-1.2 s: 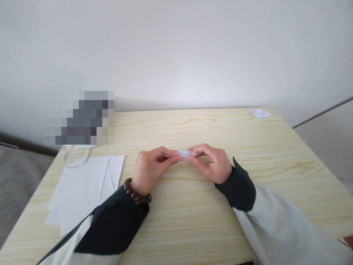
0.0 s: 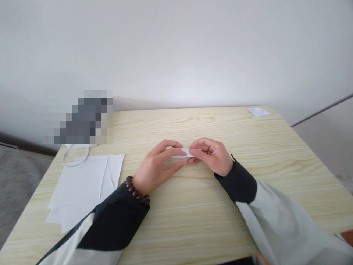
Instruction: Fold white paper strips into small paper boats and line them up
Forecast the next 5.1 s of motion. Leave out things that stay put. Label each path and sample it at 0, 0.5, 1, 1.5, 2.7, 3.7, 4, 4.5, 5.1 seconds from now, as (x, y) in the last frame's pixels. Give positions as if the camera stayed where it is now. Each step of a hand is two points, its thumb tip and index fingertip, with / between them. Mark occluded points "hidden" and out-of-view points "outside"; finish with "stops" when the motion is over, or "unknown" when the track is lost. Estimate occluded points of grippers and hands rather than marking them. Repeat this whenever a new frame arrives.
left hand: (183, 160)/(186, 155) (181, 157)/(185, 154) (182, 157)/(183, 159) (179, 157)/(181, 154) (177, 157)/(180, 156) (175, 154)/(175, 149) (178, 159)/(180, 156) stops
right hand: (189, 151)/(191, 150) (189, 158)/(186, 156) (188, 158)/(184, 160) (192, 156)/(188, 158) (192, 157)/(189, 159) (194, 149)/(192, 150) (193, 152)/(191, 151) (189, 157)/(185, 156) (188, 155)/(187, 157)

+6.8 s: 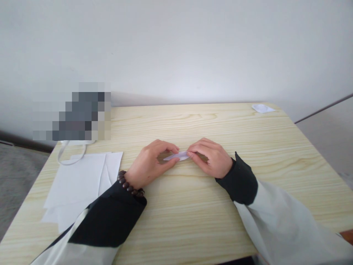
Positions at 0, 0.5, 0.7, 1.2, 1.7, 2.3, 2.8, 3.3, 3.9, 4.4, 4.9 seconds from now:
small white paper boat: (180, 156) (182, 155) (183, 155) (182, 156) (182, 157) (181, 152) (181, 150) (180, 151) (179, 147) (201, 133) (266, 120)
left hand: (177, 158)/(179, 154) (172, 155)/(177, 155) (174, 155)/(178, 155) (178, 159)/(182, 154) (179, 159)/(182, 156) (174, 157)/(172, 150) (169, 151)/(169, 149) (167, 150)/(168, 152) (169, 148)/(168, 144) (182, 152)/(178, 132) unknown
right hand: (190, 155)/(188, 156) (191, 154)/(188, 154) (191, 156)/(186, 154) (185, 159)/(182, 155) (186, 159)/(184, 157) (195, 153)/(194, 151) (199, 148)/(193, 149) (195, 149)/(191, 150) (194, 144)/(191, 142) (212, 130)/(209, 130) (279, 121)/(274, 122)

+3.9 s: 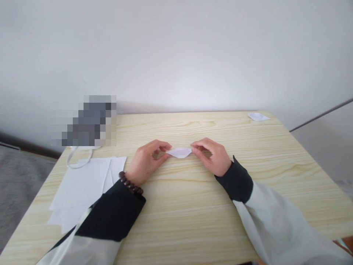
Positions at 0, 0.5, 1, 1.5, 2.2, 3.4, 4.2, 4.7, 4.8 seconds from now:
small white paper boat: (180, 152) (200, 139) (261, 128) stops
white paper sheet: (83, 183) (83, 183) (83, 183) (83, 183) (83, 183) (95, 185) (123, 165) (193, 140) (192, 142)
left hand: (170, 154)/(170, 150) (183, 157)/(179, 138) unknown
right hand: (194, 150)/(191, 147) (211, 136)/(208, 136) (274, 129)/(270, 129) (260, 130)/(265, 124) (189, 154)/(185, 149) (183, 158)/(178, 152) (182, 156)/(179, 147) (199, 139)/(205, 123) (198, 140)/(205, 122)

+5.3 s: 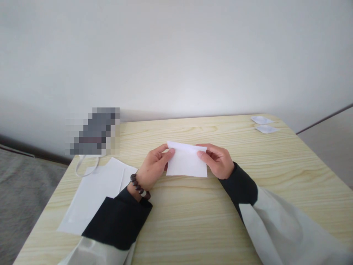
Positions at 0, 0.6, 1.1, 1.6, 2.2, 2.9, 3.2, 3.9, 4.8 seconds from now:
white paper sheet: (187, 160) (187, 158) (183, 153) (183, 156) (184, 153) (185, 159) stops
left hand: (176, 149)/(179, 151) (183, 156)/(180, 150) (176, 146)/(177, 147) (185, 157)/(181, 152) (178, 152)/(176, 146) (183, 156)/(181, 148) stops
right hand: (199, 153)/(192, 151) (200, 150)/(192, 151) (193, 159)/(193, 142) (196, 155)/(195, 141) (198, 152)/(193, 148) (204, 147)/(191, 144) (194, 155)/(191, 150) (195, 156)/(192, 150) (195, 154)/(192, 153)

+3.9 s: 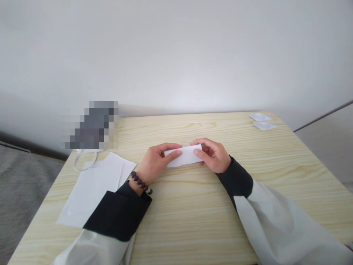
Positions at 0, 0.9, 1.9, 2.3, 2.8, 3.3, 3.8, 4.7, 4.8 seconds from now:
white paper sheet: (184, 155) (184, 156) (184, 156) (184, 156) (184, 156) (184, 157) (186, 160) stops
left hand: (182, 151)/(181, 148) (182, 152)/(181, 149) (181, 149)/(182, 148) (180, 149)/(180, 147) (180, 150)/(180, 149) (182, 152)/(180, 149) (185, 154)/(185, 157) stops
right hand: (194, 151)/(190, 146) (193, 150)/(191, 148) (194, 149)/(190, 148) (194, 149)/(190, 148) (194, 149)/(190, 148) (192, 151)/(189, 150) (189, 154)/(188, 157) stops

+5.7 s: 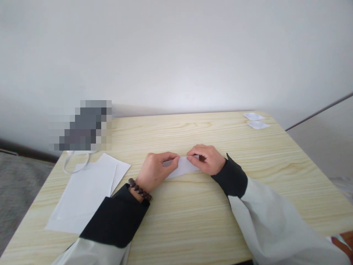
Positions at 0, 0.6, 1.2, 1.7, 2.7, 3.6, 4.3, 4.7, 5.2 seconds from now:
white paper sheet: (183, 166) (181, 159) (181, 157) (180, 157) (181, 158) (182, 160) (178, 162) (177, 165) (177, 168)
left hand: (179, 159)/(181, 162) (176, 155)/(177, 151) (177, 161)/(182, 152) (177, 162)/(180, 152) (177, 161)/(182, 153) (178, 160)/(179, 156) (178, 153)/(178, 154) (176, 152)/(177, 159) (181, 157)/(182, 159)
right hand: (189, 157)/(189, 161) (190, 152)/(190, 153) (192, 155)/(183, 153) (191, 159)/(183, 158) (199, 158)/(189, 159) (195, 157)/(192, 156) (186, 155)/(186, 157) (188, 156)/(186, 159) (187, 158)/(187, 161)

